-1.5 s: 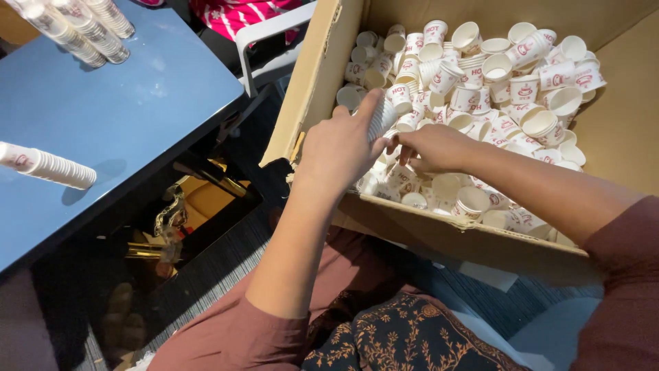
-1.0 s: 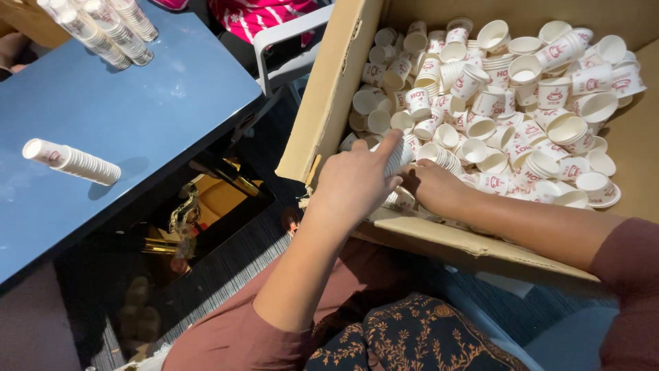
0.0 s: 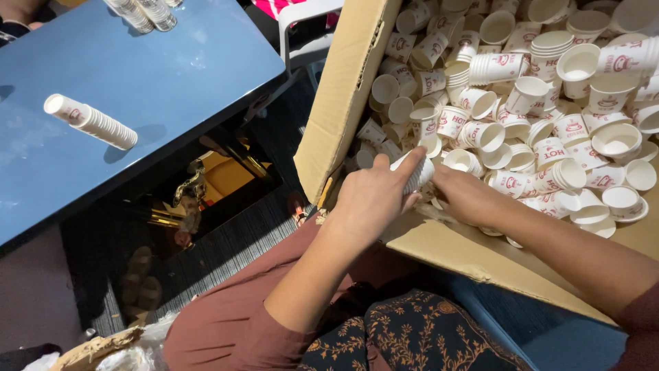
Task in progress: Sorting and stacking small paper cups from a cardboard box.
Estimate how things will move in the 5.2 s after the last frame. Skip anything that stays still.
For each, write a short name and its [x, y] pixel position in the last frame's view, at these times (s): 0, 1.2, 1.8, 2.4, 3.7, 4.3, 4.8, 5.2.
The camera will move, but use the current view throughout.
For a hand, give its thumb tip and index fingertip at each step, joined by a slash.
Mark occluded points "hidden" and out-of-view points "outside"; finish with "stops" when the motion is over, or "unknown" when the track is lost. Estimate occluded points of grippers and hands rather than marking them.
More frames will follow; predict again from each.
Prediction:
tall stack of white paper cups: [413, 174] [425, 170] [413, 158] [419, 158] [427, 160] [419, 158] stops
white paper cup with red print: hidden hidden hidden hidden hidden hidden [450, 160] [443, 118]
left hand: [417, 197]/[420, 146] [428, 192]/[430, 131] [423, 176]/[417, 108] [426, 180]/[420, 115] [432, 182]/[427, 112] [424, 183]/[421, 119] [422, 180]/[417, 115] [423, 183]/[415, 108]
right hand: [438, 198]/[424, 176] [433, 145]/[423, 123] [458, 120]/[442, 133] [426, 182]/[432, 173] [452, 138]/[451, 156] [446, 167]/[445, 143] [450, 175]/[458, 160] [464, 113]/[448, 135]

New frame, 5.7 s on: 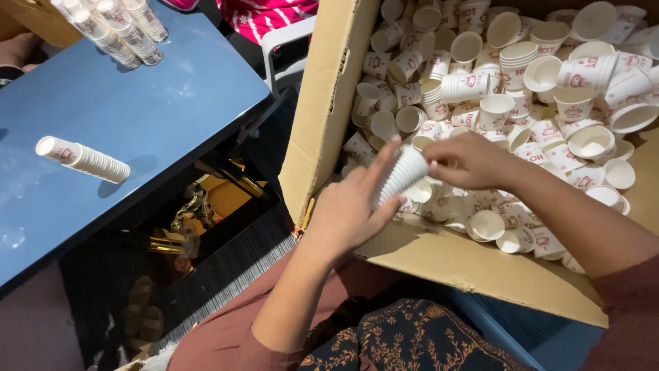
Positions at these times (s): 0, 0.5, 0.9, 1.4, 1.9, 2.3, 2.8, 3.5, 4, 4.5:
tall stack of white paper cups: [399, 177] [397, 172] [398, 179] [392, 167] [395, 169] [391, 164] [392, 164] [389, 164] [388, 164] [399, 170]
white paper cup with red print: hidden hidden hidden hidden [436, 113] [415, 136] hidden hidden hidden hidden
white paper cup with red print: hidden hidden hidden hidden hidden hidden hidden [410, 182] [426, 171] [415, 137]
left hand: [404, 194]/[394, 131] [403, 195]/[393, 137] [408, 205]/[397, 133] [401, 193]/[384, 129] [404, 196]/[386, 128] [400, 193]/[382, 123] [404, 191]/[381, 125] [402, 190]/[379, 125] [401, 190]/[377, 125] [406, 205]/[394, 126]
right hand: [431, 172]/[428, 169] [443, 185]/[452, 169] [425, 162]/[411, 181] [419, 205]/[428, 207] [456, 111]/[449, 120] [429, 144]/[427, 131] [418, 210]/[404, 185] [431, 194]/[420, 172] [427, 191]/[432, 174] [426, 141]/[422, 154]

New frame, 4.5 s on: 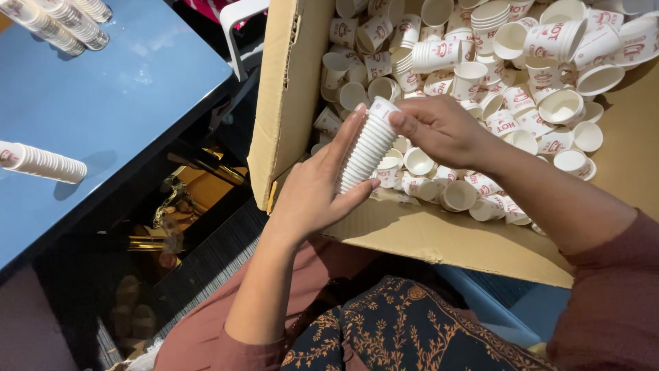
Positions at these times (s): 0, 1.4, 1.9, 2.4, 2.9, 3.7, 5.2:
tall stack of white paper cups: [367, 149] [351, 155] [203, 192] [262, 178] [212, 210] [97, 146] [77, 118]
left hand: [376, 187]/[356, 103] [323, 175]/[297, 91] [116, 214]/[158, 187] [165, 201]/[186, 183] [143, 241]/[183, 209] [79, 203]/[4, 214] [343, 191]/[349, 179]
right hand: [393, 117]/[392, 131] [338, 240]/[308, 157] [299, 269]/[236, 208] [311, 130]/[252, 51] [164, 287]/[114, 251] [77, 193]/[64, 161] [534, 45]/[538, 40]

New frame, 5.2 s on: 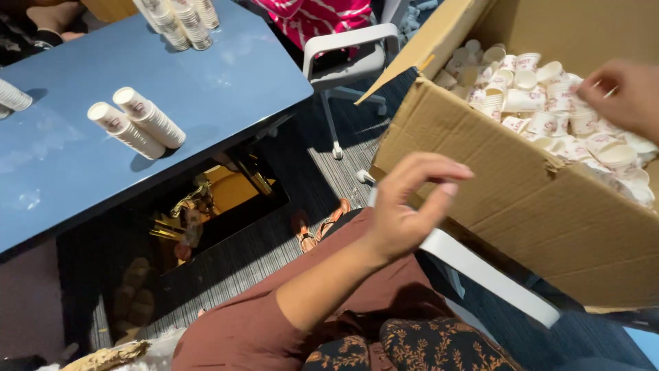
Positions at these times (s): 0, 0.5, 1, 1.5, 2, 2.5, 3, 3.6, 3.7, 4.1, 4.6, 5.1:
short stack of white paper cups: hidden hidden hidden [511, 114] [478, 153] [472, 165] [481, 157] stops
large cardboard box: [530, 149] [656, 108] [610, 107] [622, 96] stops
white paper cup with red print: hidden hidden hidden hidden hidden [559, 91] [552, 114] hidden hidden hidden hidden hidden
left hand: [450, 190]/[459, 182] [529, 153]/[533, 140] [489, 183]/[486, 183] [486, 187]/[476, 149] [488, 162]/[478, 116] [482, 179]/[476, 131] [488, 173]/[484, 116] [499, 168]/[483, 142] [499, 168]/[482, 143] [502, 168]/[482, 143] [502, 168]/[505, 109] [504, 168]/[486, 137]
right hand: [573, 119]/[575, 116] [514, 187]/[507, 165] [491, 143]/[482, 118] [496, 123]/[501, 106] [514, 109]/[496, 109] [556, 108]/[561, 104] [537, 130]/[550, 97] [493, 178]/[481, 166] [495, 186]/[477, 174] [513, 175]/[511, 171] [501, 164]/[489, 161] [497, 196]/[497, 193]

